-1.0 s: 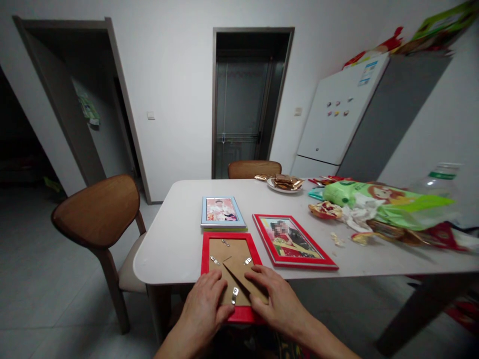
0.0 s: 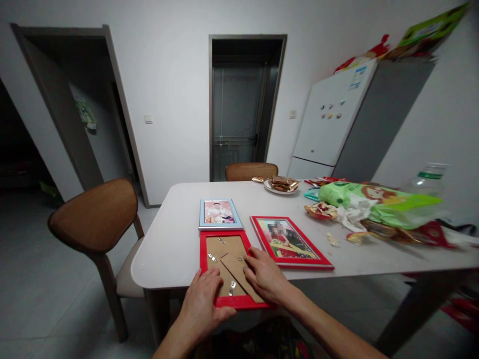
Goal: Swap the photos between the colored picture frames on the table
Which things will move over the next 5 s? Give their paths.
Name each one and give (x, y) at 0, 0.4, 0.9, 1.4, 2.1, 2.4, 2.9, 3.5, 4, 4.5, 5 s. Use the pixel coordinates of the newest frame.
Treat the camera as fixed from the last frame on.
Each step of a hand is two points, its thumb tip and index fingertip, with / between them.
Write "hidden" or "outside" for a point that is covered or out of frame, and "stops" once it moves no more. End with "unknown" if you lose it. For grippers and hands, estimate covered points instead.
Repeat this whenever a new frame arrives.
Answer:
red picture frame: (231, 267) (231, 268) (231, 267) (231, 267) (231, 268) (230, 268) (230, 267) (244, 223) (279, 221) (282, 230) (285, 232)
left hand: (234, 316)/(224, 283) (233, 314)/(224, 284) (232, 316)/(224, 283) (232, 317)/(226, 283) (233, 320)/(225, 284) (232, 319)/(224, 285) (243, 303)/(250, 283) (250, 236)/(238, 212) (276, 239)/(267, 229) (279, 257)/(267, 237) (247, 241)/(246, 225)
right hand: (246, 266)/(244, 264) (235, 303)/(228, 297) (242, 317)/(232, 301) (226, 266)/(216, 261) (221, 252)/(217, 251) (221, 238)/(223, 239) (238, 235)/(237, 239) (257, 243)/(248, 245) (297, 223)/(296, 221) (303, 229)/(299, 223) (277, 226)/(273, 218)

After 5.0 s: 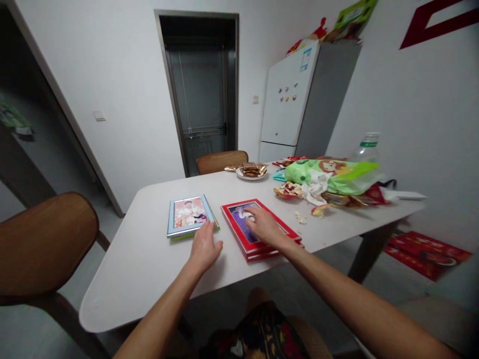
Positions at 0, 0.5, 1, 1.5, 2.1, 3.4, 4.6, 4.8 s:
light blue picture frame: (190, 213) (192, 226) (186, 265) (206, 273) (206, 273) (201, 273) stops
brown backing board with stand: hidden hidden (188, 270) (202, 275) (200, 278) (196, 276) (193, 275) (191, 273)
pink couple photo with cream back: (190, 212) (192, 224) hidden hidden hidden hidden hidden hidden
left hand: (218, 244)/(215, 225) (202, 247)/(201, 238) (168, 262)/(166, 245) (175, 285)/(167, 263) (174, 284)/(170, 265) (174, 281)/(172, 265) (173, 276)/(172, 261) (173, 273)/(173, 261)
right hand: (247, 220)/(242, 211) (208, 219)/(208, 215) (197, 318)/(175, 280) (183, 346)/(168, 316) (221, 258)/(218, 263) (190, 248)/(191, 244) (202, 279)/(196, 264) (202, 273)/(195, 258)

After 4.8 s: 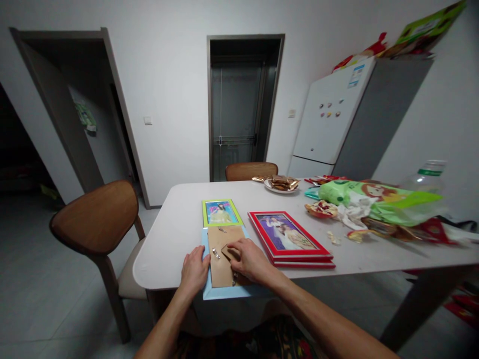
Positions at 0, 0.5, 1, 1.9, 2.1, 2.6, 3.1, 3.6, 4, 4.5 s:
brown backing board with stand: (228, 256) (182, 254) (179, 259) (172, 257) stops
pink couple photo with cream back: hidden (230, 261) (230, 259) (197, 250) (196, 257) (197, 259) (194, 247) (219, 247) (233, 257) (229, 256)
left hand: (208, 255)/(207, 246) (171, 249)/(170, 242) (164, 254)/(162, 243) (186, 254)/(183, 239) (180, 266)/(178, 256) (184, 273)/(184, 260) (198, 274)/(203, 250) (206, 256)/(204, 246) (220, 280)/(221, 263) (224, 287)/(223, 267)
right hand: (234, 261)/(227, 247) (236, 247)/(233, 238) (250, 250)/(248, 236) (248, 244)/(246, 231) (249, 248)/(246, 239) (236, 250)/(234, 237) (209, 240)/(211, 221) (237, 244)/(231, 231) (248, 245)/(239, 236) (243, 243)/(238, 238)

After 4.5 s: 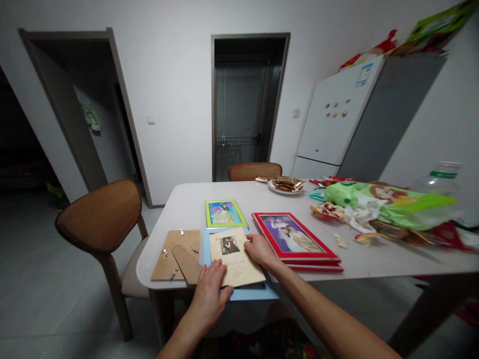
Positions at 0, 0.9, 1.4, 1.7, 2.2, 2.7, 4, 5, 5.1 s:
brown backing board with stand: (177, 254) (181, 254) (199, 251) (230, 260) stops
left hand: (228, 288)/(227, 267) (170, 288)/(169, 265) (200, 279)/(199, 257) (231, 291)/(230, 269) (236, 295)/(230, 272) (235, 305)/(231, 274) (230, 302)/(218, 268) stops
right hand: (248, 244)/(242, 239) (184, 280)/(188, 261) (221, 271)/(211, 253) (254, 280)/(244, 264) (250, 278)/(243, 264) (247, 254)/(245, 258) (223, 258)/(217, 256) (225, 232)/(227, 234) (226, 232)/(226, 234)

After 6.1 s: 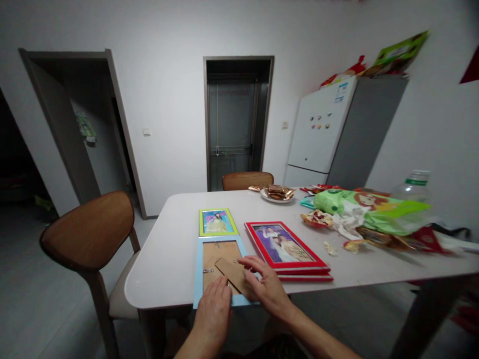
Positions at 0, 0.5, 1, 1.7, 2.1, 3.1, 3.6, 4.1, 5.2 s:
light blue picture frame: (225, 268) (249, 230) (287, 241) stops
pink couple photo with cream back: hidden (251, 228) (287, 240) stops
lime green picture frame: (217, 222) (217, 222) (217, 222) (219, 222) (221, 252) (212, 257) (217, 264) stops
brown backing board with stand: hidden hidden hidden hidden hidden (212, 256) (216, 263) stops
blue portrait photo with white back: (217, 221) (217, 221) (217, 221) (219, 221) (222, 250) hidden hidden hidden hidden
left hand: (224, 309)/(235, 290) (243, 241)/(228, 225) (273, 264)/(270, 248) (220, 263)/(216, 249) (234, 297)/(230, 269) (195, 282)/(188, 266) (201, 286)/(196, 269) (193, 285)/(197, 265) (193, 285)/(196, 265)
right hand: (247, 269)/(238, 261) (260, 247)/(253, 242) (308, 240)/(304, 234) (219, 241)/(216, 233) (239, 270)/(226, 256) (224, 277)/(218, 266) (231, 266)/(225, 260) unknown

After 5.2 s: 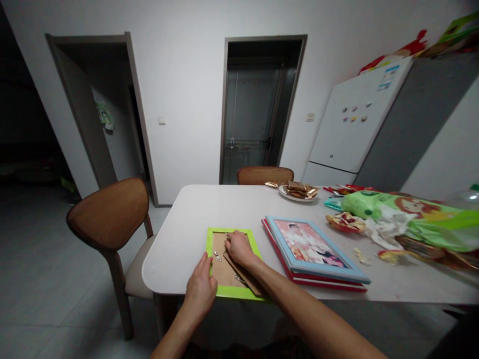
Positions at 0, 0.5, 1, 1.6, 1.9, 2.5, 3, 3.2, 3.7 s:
brown backing board with stand: (234, 260) (235, 260) (236, 260) (238, 260) (237, 259) (213, 247) (185, 258) (189, 260) (183, 260)
blue portrait photo with white back: hidden hidden hidden hidden hidden (244, 249) (235, 260) (237, 260) (232, 248)
left hand: (208, 278)/(211, 258) (209, 278)/(211, 258) (209, 278)/(211, 258) (238, 283)/(245, 282) (219, 276)/(217, 259) (195, 247)/(197, 243) (171, 254)/(171, 250) (184, 257)/(182, 244) (247, 277)/(245, 254)
right hand: (227, 240)/(228, 242) (227, 241)/(223, 238) (245, 280)/(235, 257) (244, 270)/(237, 250) (245, 278)/(237, 256) (233, 260)/(228, 243) (259, 260)/(257, 246) (259, 255)/(258, 240) (250, 245)/(253, 225)

